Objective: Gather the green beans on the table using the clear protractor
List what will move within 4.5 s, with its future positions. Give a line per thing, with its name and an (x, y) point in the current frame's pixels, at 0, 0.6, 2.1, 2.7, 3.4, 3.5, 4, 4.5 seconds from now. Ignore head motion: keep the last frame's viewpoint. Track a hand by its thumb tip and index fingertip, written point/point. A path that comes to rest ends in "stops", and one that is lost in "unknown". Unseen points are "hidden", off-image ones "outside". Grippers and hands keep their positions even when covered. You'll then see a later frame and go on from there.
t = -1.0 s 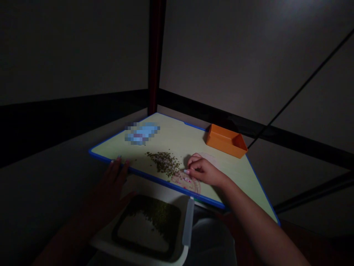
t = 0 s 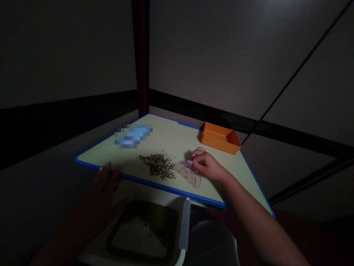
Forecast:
clear pink protractor: (188, 174) (190, 179) (188, 180) (189, 176) (189, 182) stops
right hand: (188, 163)/(197, 173) (189, 170)/(198, 177) (188, 171)/(194, 178) (189, 166)/(196, 174) (187, 173)/(196, 179) (187, 172)/(197, 177) (188, 172)/(196, 178) (186, 175)/(195, 180)

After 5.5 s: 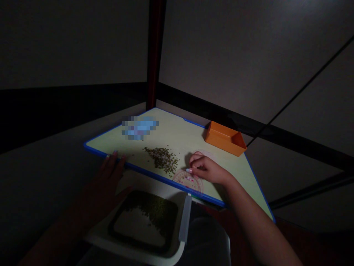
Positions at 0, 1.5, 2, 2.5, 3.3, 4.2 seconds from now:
clear pink protractor: (189, 181) (195, 172) (195, 174) (192, 176) (187, 178) (184, 179)
right hand: (188, 172)/(196, 179) (196, 162)/(202, 171) (195, 163)/(203, 173) (193, 167)/(199, 175) (186, 169)/(195, 176) (183, 170)/(193, 177)

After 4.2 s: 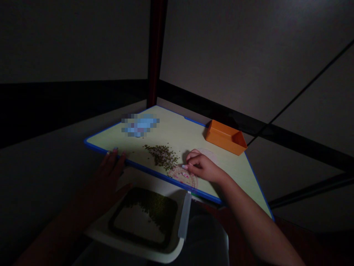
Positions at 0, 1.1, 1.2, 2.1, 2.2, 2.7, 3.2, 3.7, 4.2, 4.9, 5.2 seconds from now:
clear pink protractor: (184, 177) (190, 171) (192, 172) (195, 161) (192, 164) (181, 156) (186, 157) (189, 152) (191, 141) (177, 145) (177, 151)
right hand: (183, 168)/(193, 175) (191, 161)/(198, 170) (193, 163)/(199, 171) (200, 151)/(203, 160) (193, 156)/(199, 163) (183, 148)/(185, 151) (188, 149)/(190, 152) (193, 143)/(195, 148) (195, 134)/(198, 138) (177, 138)/(180, 140) (177, 144)/(180, 146)

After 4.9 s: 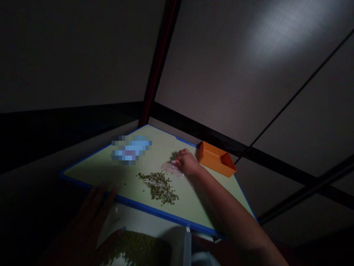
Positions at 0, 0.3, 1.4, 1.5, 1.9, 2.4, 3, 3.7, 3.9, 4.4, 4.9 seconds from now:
clear pink protractor: (173, 170) (173, 177) (194, 197) (194, 198) (194, 198) (193, 199) (193, 197) (190, 195) (189, 195) (193, 199) (193, 204)
right hand: (172, 162)/(175, 164) (174, 169)/(176, 171) (194, 188)/(198, 193) (194, 189)/(198, 194) (195, 189)/(199, 196) (194, 188)/(197, 195) (194, 187)/(199, 194) (192, 185)/(194, 190) (191, 186)/(193, 190) (193, 190)/(197, 195) (192, 193)/(197, 198)

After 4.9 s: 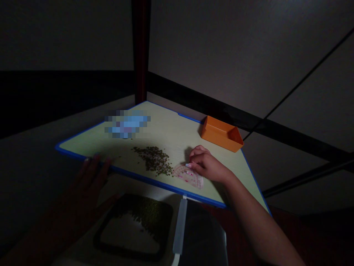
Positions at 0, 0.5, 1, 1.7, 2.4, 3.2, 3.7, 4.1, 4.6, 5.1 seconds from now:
clear pink protractor: (189, 176) (185, 183) (185, 183) (188, 172) (188, 177) (183, 180) (182, 182) (184, 181) (181, 179) (181, 183)
right hand: (187, 166)/(194, 171) (185, 172)/(191, 176) (184, 173)/(190, 178) (189, 161)/(194, 169) (188, 167)/(193, 172) (182, 170)/(190, 174) (180, 172)/(189, 177) (183, 170)/(191, 176) (181, 169)/(188, 175) (180, 171)/(187, 178)

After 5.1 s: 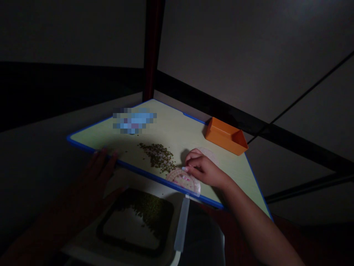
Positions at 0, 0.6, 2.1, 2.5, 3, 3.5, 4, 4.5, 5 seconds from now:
clear pink protractor: (184, 182) (181, 181) (190, 174) (192, 177) (190, 173) (194, 177) (190, 179) (188, 185) (187, 180)
right hand: (184, 170)/(191, 177) (180, 169)/(189, 176) (192, 163)/(199, 171) (192, 167)/(199, 174) (191, 164)/(198, 172) (194, 167)/(202, 175) (190, 171)/(197, 177) (187, 176)/(196, 181) (187, 170)/(196, 177)

